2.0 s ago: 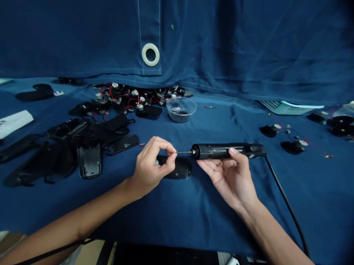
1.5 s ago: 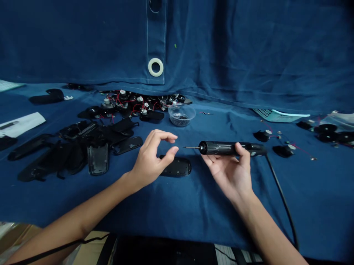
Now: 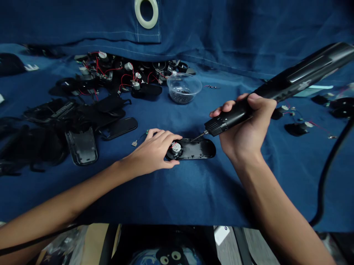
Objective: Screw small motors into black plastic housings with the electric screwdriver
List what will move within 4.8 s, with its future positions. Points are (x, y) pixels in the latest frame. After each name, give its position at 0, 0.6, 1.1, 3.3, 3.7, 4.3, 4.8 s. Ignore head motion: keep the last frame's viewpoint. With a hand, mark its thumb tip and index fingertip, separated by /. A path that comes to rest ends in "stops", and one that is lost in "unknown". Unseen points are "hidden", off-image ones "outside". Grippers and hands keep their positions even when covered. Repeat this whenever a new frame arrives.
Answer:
black electric screwdriver: (271, 92) (273, 92) (277, 90) hidden (206, 79) (198, 85) (209, 91)
long black housing with motor: (191, 149) (190, 150) (191, 151) (183, 151) (183, 152) (187, 153) (187, 155)
left hand: (177, 161)/(182, 140) (173, 161)/(180, 136) (182, 161)/(183, 140) (181, 162)/(179, 140) (181, 161)/(179, 140) (182, 161)/(176, 145) (181, 160)/(181, 142)
right hand: (256, 92)/(243, 100) (252, 94)/(239, 103) (247, 94)/(234, 106) unknown

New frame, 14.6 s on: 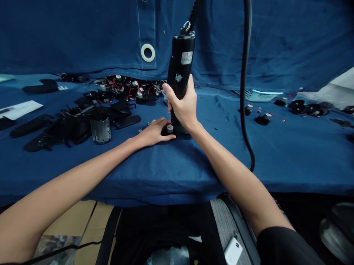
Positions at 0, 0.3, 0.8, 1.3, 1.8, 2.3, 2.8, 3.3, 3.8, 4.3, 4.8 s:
black electric screwdriver: (180, 79) (180, 79) (181, 79) (180, 80) (181, 80) (180, 79) (181, 80) (182, 80) (184, 80) (182, 79) (180, 72)
right hand: (166, 88)/(173, 83) (166, 89)/(172, 82) (167, 86)/(173, 84) (165, 86)/(174, 84) (165, 87)/(173, 84) (164, 87)/(174, 85) (165, 88)/(173, 83) (166, 85)/(174, 84) (168, 104)/(171, 105) (169, 120)/(172, 121) (169, 116)/(173, 118)

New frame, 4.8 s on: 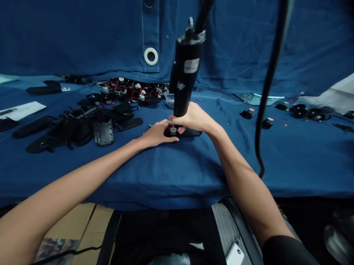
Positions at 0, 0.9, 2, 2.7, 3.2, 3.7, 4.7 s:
black electric screwdriver: (185, 77) (208, 114) (206, 116) stops
long black housing with motor: (183, 132) (182, 132) (166, 113) (163, 111) (163, 110) (168, 102) (155, 88)
left hand: (180, 140)/(176, 128) (178, 140)/(176, 128) (157, 110)/(153, 104) (156, 114)/(151, 105) (158, 113)/(154, 106) (155, 95)/(158, 97) (154, 93)/(151, 83)
right hand: (172, 120)/(176, 122) (200, 108)/(192, 113) (173, 115)/(175, 118) (165, 115)/(175, 123) (166, 114)/(176, 122) (176, 102)/(181, 111) (162, 57)/(161, 62)

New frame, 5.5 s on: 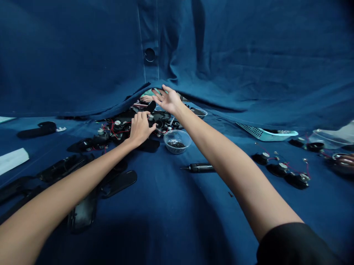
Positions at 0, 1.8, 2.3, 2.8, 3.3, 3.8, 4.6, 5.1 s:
blue curtain with eyelet: (180, 65) (183, 80) (178, 83) (180, 88) stops
flat black plastic housing plate: (119, 183) (119, 183) (119, 183) (119, 183) (124, 181) (122, 180) (150, 180) (150, 183)
small motor on black mount: (298, 180) (298, 180) (298, 180) (298, 180) (292, 174) (254, 182) (181, 195) (174, 206)
right hand: (162, 86)/(159, 87) (167, 99)/(166, 98) (169, 107)/(163, 107) (199, 137)/(194, 138) (280, 170)/(285, 168) unknown

